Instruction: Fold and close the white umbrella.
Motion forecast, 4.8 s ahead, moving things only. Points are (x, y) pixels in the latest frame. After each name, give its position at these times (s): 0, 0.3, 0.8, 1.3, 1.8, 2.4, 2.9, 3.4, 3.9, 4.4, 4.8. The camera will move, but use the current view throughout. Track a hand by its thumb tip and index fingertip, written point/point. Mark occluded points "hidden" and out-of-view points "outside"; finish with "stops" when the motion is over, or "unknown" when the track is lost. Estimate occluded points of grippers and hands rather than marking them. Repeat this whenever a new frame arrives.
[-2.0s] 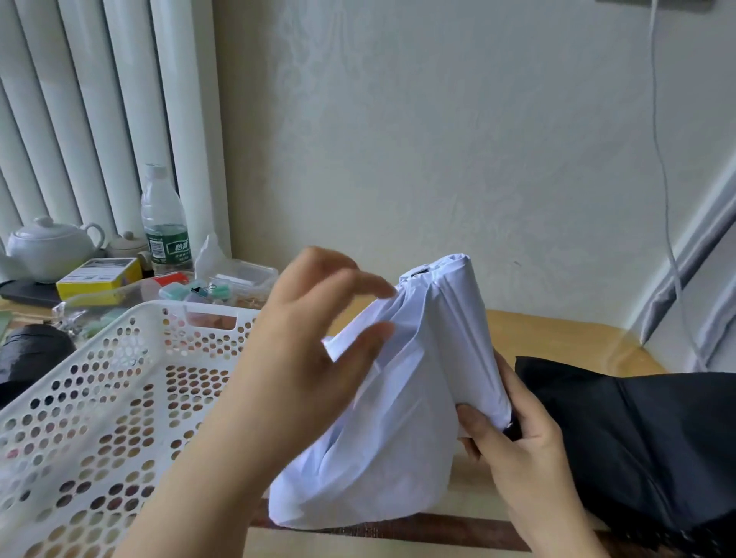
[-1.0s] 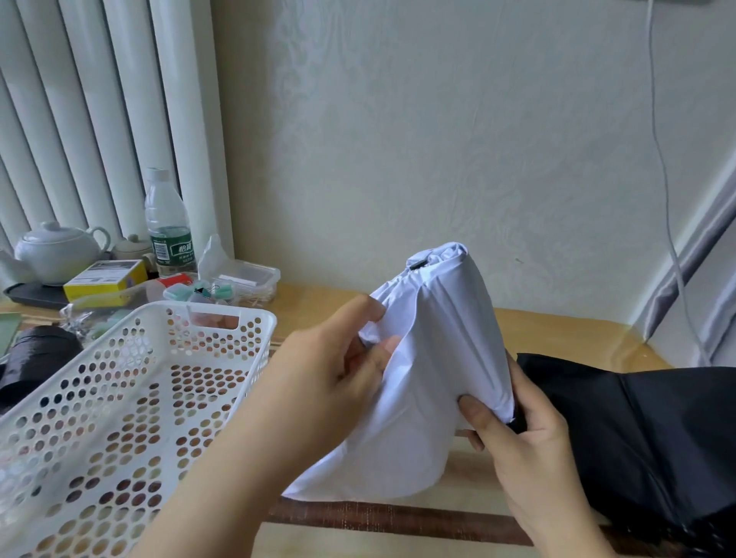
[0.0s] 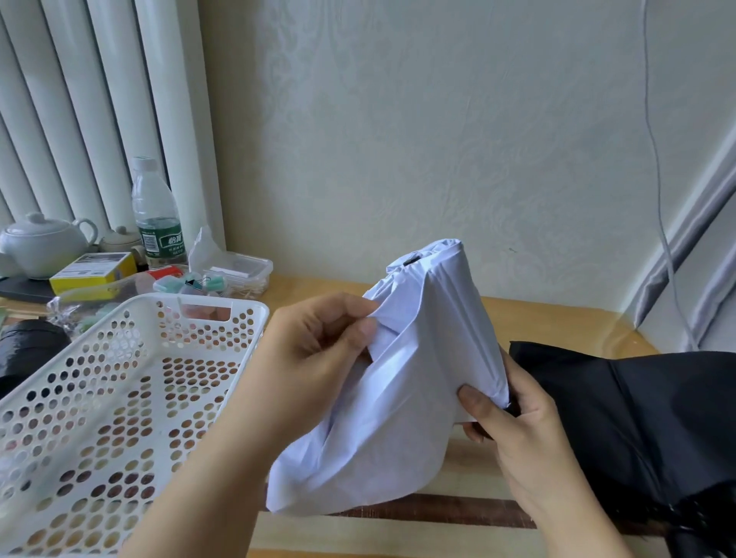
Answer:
white folding umbrella: (414, 370) (412, 387) (455, 350) (513, 335) (534, 326) (504, 313) (502, 317) (464, 332) (471, 339) (477, 339) (473, 332)
left hand: (378, 323)/(391, 328) (392, 337)/(356, 361) (401, 343)/(393, 328) (444, 415)/(394, 404) (411, 345)/(403, 326) (308, 366)/(299, 359) (349, 378)/(364, 367) (390, 462)/(321, 313) (360, 384)/(364, 299) (318, 390)/(338, 387) (317, 352)/(303, 379)
right hand: (456, 402)/(458, 342) (453, 408)/(459, 343) (499, 378)/(493, 340) (573, 383)/(552, 328) (572, 364)/(570, 323) (549, 353)/(563, 325) (533, 360)/(546, 327) (499, 363)/(505, 340) (510, 364)/(524, 336) (516, 359)/(536, 330) (515, 358)/(530, 326)

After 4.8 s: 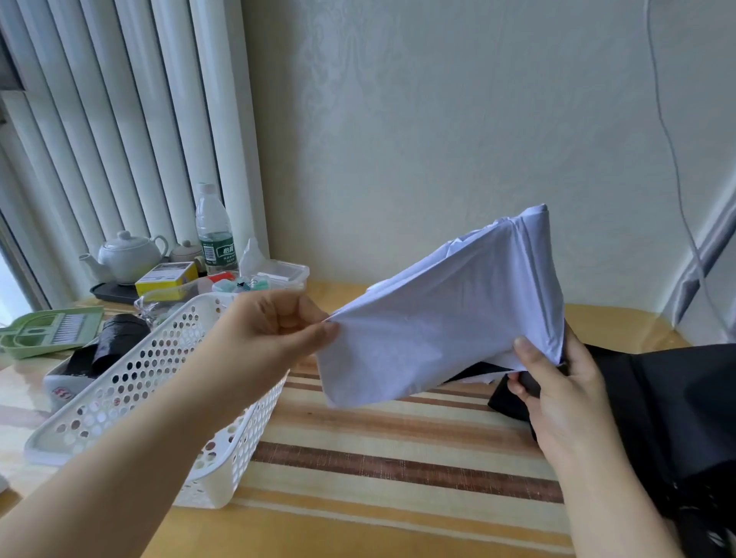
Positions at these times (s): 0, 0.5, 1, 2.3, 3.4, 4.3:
white folding umbrella: (466, 313) (457, 318) (427, 330) (375, 366) (416, 323) (429, 322)
left hand: (337, 326)/(325, 344) (353, 318)/(339, 289) (405, 316)/(435, 305) (392, 370)/(392, 313) (337, 335)/(308, 322) (396, 329)/(389, 310)
right hand: (512, 340)/(524, 311) (508, 340)/(519, 310) (479, 338)/(461, 351) (410, 377)/(423, 315) (459, 351)/(460, 335) (478, 350)/(484, 343)

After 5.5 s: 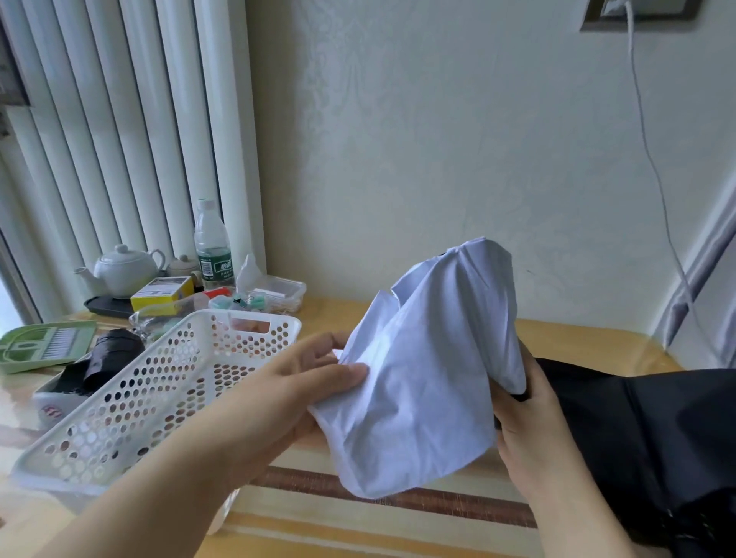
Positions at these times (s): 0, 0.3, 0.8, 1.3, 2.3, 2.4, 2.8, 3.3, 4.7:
white folding umbrella: (428, 362) (425, 365) (412, 364) (427, 366) (422, 363) (429, 368) (443, 364) (412, 374) (400, 369)
left hand: (376, 376)/(385, 363) (356, 369)/(376, 364) (349, 358)/(360, 348) (363, 310)/(371, 298) (392, 332)/(375, 344) (402, 344)/(382, 353) (418, 348)/(411, 311) (382, 352)/(392, 300) (366, 332)/(337, 331)
right hand: (448, 377)/(460, 341) (453, 375)/(465, 352) (451, 385)/(458, 359) (438, 407)/(462, 386) (443, 404)/(449, 382) (446, 405)/(454, 379) (441, 400)/(455, 376) (430, 403)/(439, 372) (442, 404)/(443, 380)

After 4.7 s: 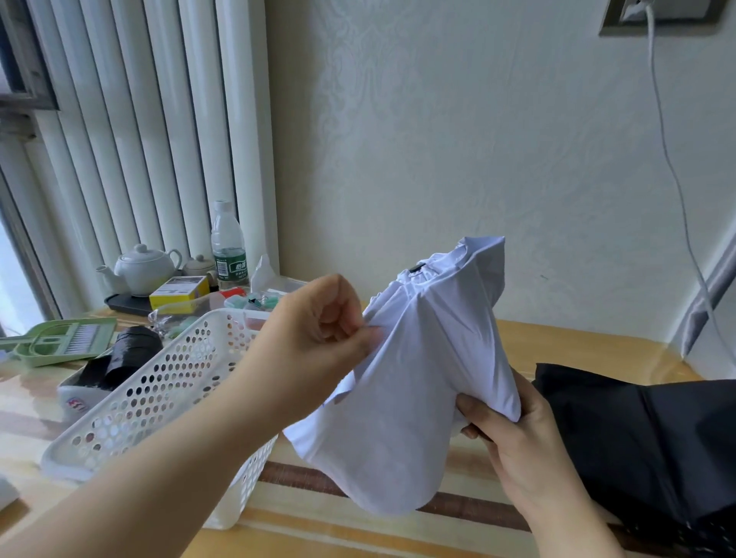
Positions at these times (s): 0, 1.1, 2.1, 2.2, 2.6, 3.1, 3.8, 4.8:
white folding umbrella: (416, 370) (433, 366) (515, 337) (516, 336) (526, 333) (520, 336) (509, 348) (496, 343)
left hand: (385, 333)/(356, 332) (389, 307)/(399, 283) (405, 426)/(355, 352) (408, 422)/(366, 368) (388, 382)/(360, 356) (435, 365)/(413, 320) (407, 415)/(419, 405) (378, 389)/(338, 380)
right hand: (458, 407)/(459, 383) (471, 396)/(472, 365) (524, 372)/(549, 366) (525, 371)/(550, 364) (530, 372)/(558, 361) (530, 372)/(562, 371) (531, 375)/(549, 349) (519, 374)/(526, 354)

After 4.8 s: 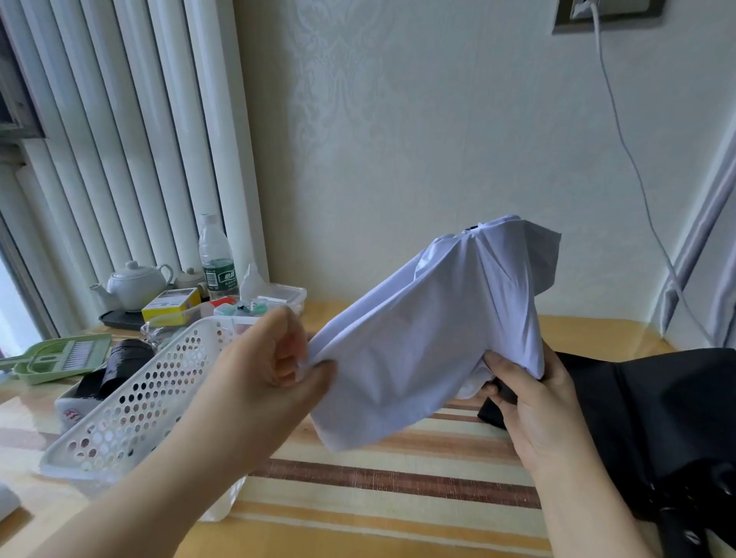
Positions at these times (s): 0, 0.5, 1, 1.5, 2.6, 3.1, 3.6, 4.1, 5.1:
white folding umbrella: (451, 324) (422, 331) (411, 336) (405, 341) (388, 326) (385, 335) (361, 379) (346, 384) (385, 345)
left hand: (338, 371)/(299, 364) (353, 353)/(359, 335) (300, 324)/(328, 336) (351, 358)/(392, 326) (425, 381)/(426, 340) (385, 346)/(391, 303) (396, 357)/(401, 341) (356, 309)/(351, 319) (319, 353)/(308, 330)
right hand: (482, 354)/(487, 335) (472, 353)/(467, 334) (476, 342)/(457, 349) (435, 368)/(435, 353) (415, 372)/(470, 297) (422, 349)/(406, 347) (405, 365)/(423, 309) (375, 396)/(390, 345) (422, 366)/(423, 346)

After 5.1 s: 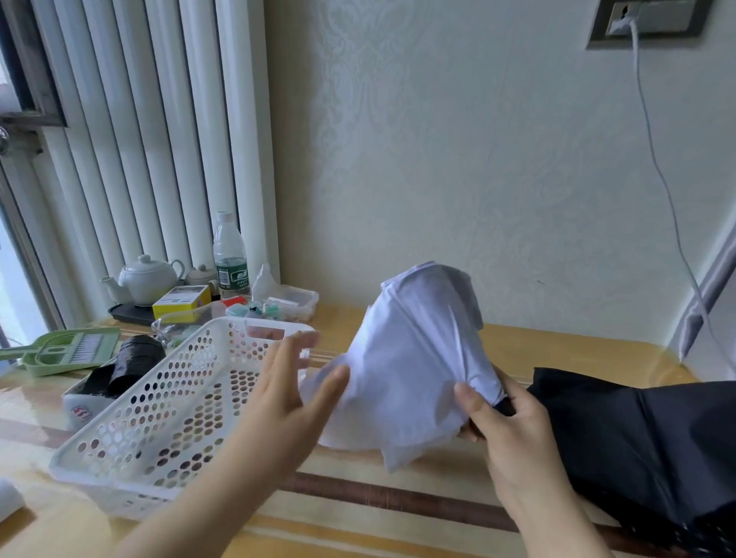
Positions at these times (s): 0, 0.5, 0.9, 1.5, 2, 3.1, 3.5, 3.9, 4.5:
white folding umbrella: (414, 362) (469, 346) (482, 345) (454, 386) (421, 372) (436, 369) (472, 389) (462, 379) (474, 379)
left hand: (349, 368)/(332, 341) (362, 398)/(364, 413) (346, 444)/(307, 438) (426, 321)/(425, 324) (405, 307)/(407, 272) (425, 287)/(416, 312) (456, 377)/(453, 324) (431, 344)/(441, 349) (460, 344)/(449, 301)
right hand: (452, 387)/(450, 364) (542, 381)/(519, 350) (533, 377)/(527, 339) (522, 450)/(484, 378) (489, 444)/(460, 357) (511, 467)/(464, 384) (521, 446)/(477, 382) (502, 429)/(472, 365) (516, 408)/(485, 383)

